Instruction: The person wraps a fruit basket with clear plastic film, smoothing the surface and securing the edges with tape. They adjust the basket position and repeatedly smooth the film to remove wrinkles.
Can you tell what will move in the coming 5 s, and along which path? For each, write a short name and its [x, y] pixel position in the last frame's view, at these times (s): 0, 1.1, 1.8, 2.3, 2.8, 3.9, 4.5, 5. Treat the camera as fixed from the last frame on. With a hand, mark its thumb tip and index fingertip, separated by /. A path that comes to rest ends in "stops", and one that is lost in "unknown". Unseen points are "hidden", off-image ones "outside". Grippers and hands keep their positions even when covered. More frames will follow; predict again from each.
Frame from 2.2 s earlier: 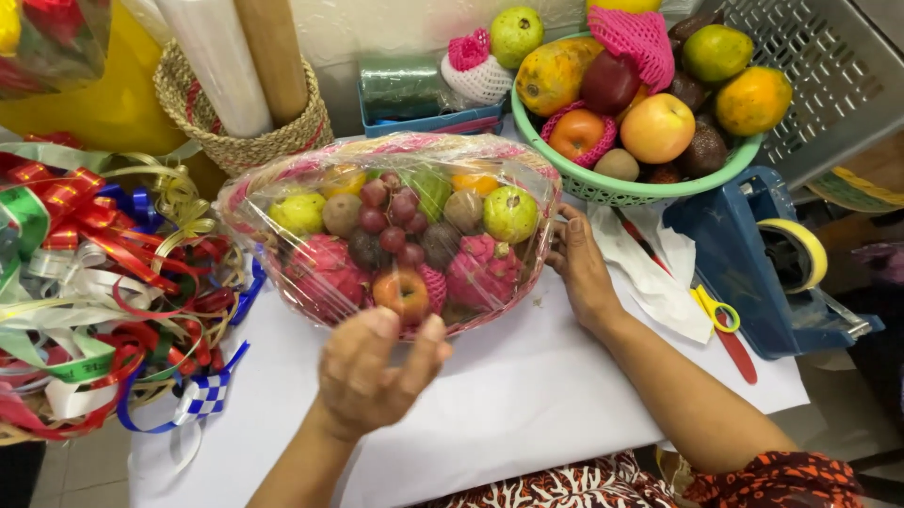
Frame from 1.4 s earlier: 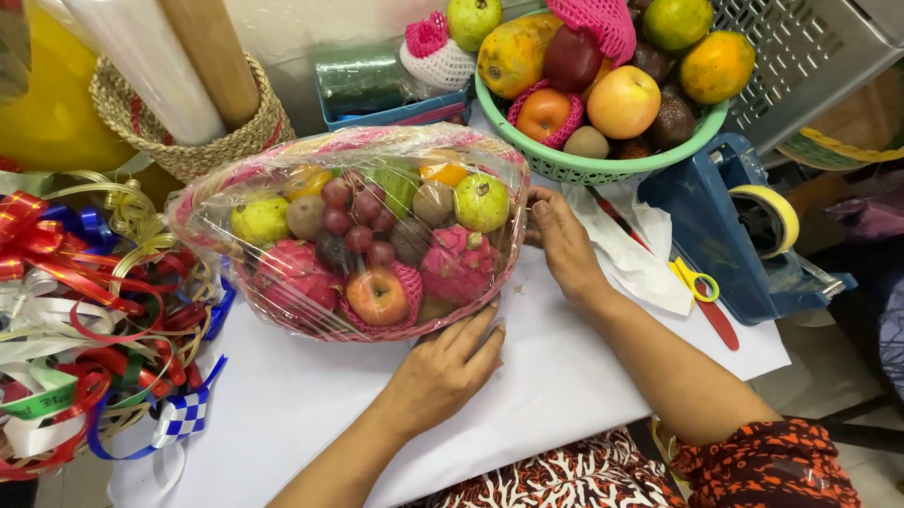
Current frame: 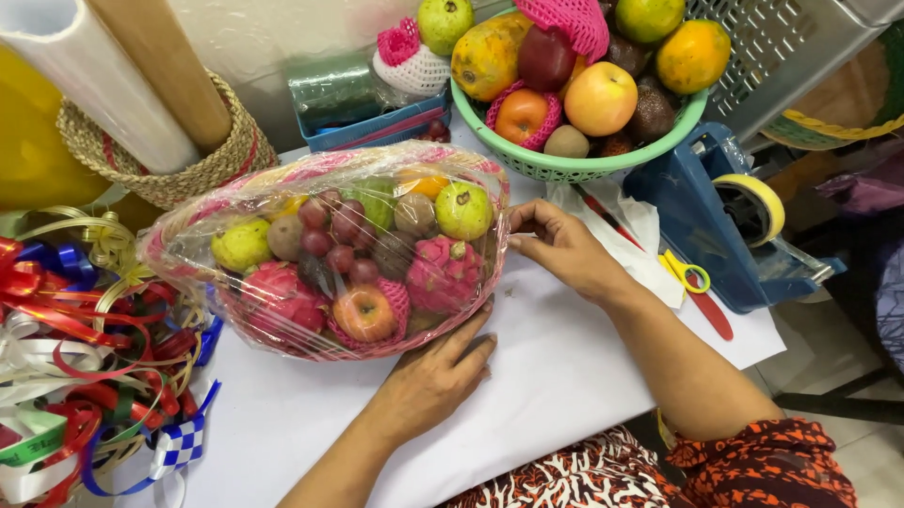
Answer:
left hand: [484, 366]/[487, 341] [483, 367]/[487, 339] [483, 368]/[487, 340] [483, 370]/[488, 340] [482, 369]/[487, 338] [485, 367]/[495, 331] [505, 366]/[510, 319] [520, 353]/[517, 290]
right hand: [509, 240]/[507, 228] [505, 248]/[494, 240] [502, 248]/[494, 240] [503, 246]/[488, 240] [504, 245]/[494, 247] [512, 245]/[507, 245] [509, 244]/[503, 246] [501, 239]/[494, 234]

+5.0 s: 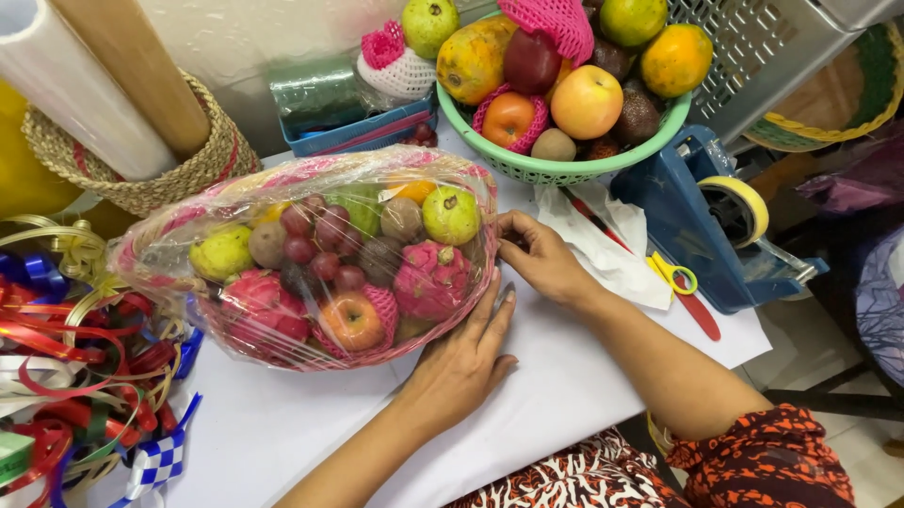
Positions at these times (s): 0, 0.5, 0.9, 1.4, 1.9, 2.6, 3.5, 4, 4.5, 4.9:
strip of clear tape: hidden hidden hidden hidden hidden hidden [797, 258] [777, 246] [801, 248] [805, 269]
left hand: [513, 357]/[510, 292] [515, 344]/[503, 278] [505, 337]/[502, 273] [499, 333]/[499, 285] [494, 340]/[500, 290] [497, 347]/[496, 290] [494, 348]/[498, 295] stops
right hand: [492, 242]/[485, 237] [502, 240]/[480, 225] [499, 232]/[476, 220] [479, 237]/[473, 222] [478, 234]/[471, 228] [495, 234]/[487, 227] [819, 252]/[804, 259] [790, 250]/[782, 255] [817, 250]/[819, 257] [819, 278]/[815, 282]

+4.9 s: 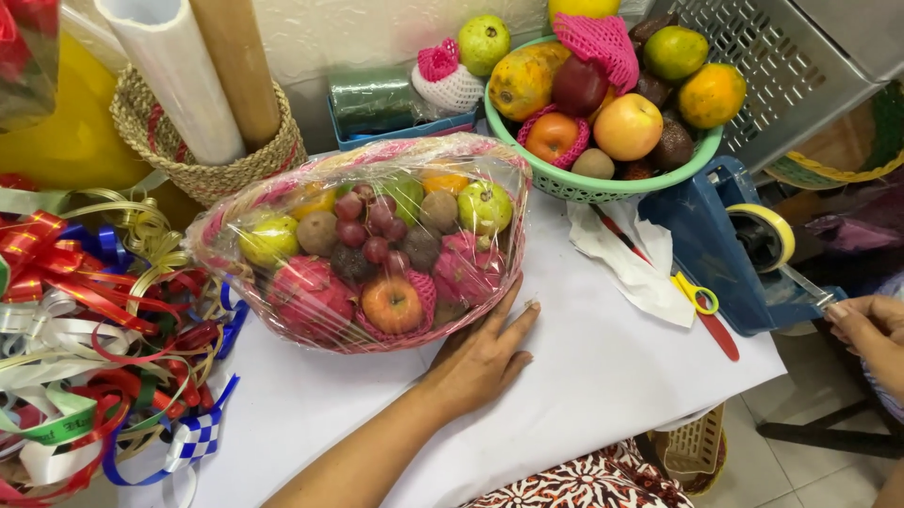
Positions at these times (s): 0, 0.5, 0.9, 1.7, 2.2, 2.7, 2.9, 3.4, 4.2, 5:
strip of clear tape: [819, 298] [819, 299] [820, 303] [658, 282] [537, 266] [529, 261] [521, 261] [519, 265] [518, 263] [520, 257]
right hand: [833, 307]/[829, 311] [827, 312]/[820, 312] [828, 310]/[827, 311] [890, 326]/[875, 324] [553, 272]/[537, 264] [534, 280]/[533, 251] [525, 278]/[525, 249] [525, 281]/[530, 252] [521, 275]/[525, 245] [522, 262]/[533, 218]

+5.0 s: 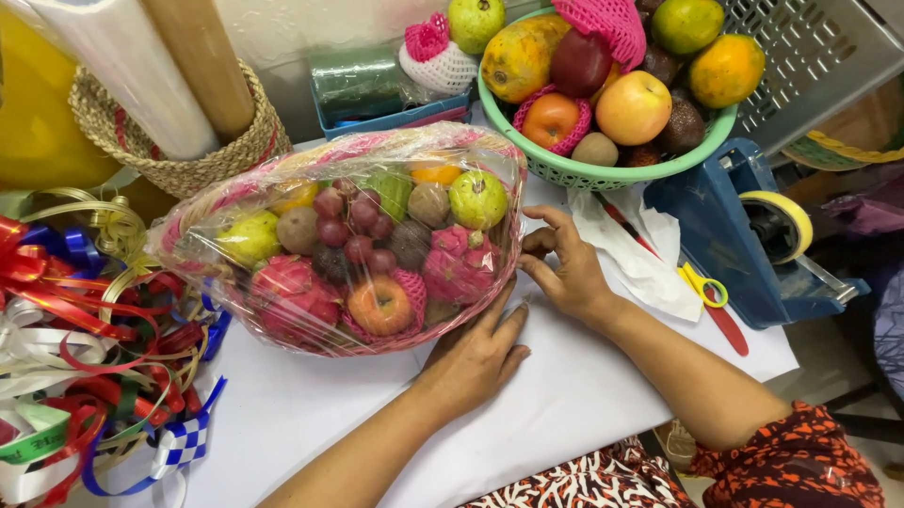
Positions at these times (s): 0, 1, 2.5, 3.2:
right hand: [518, 256]/[529, 208] [511, 254]/[528, 253] [509, 253]/[509, 262] [499, 258]/[506, 255]

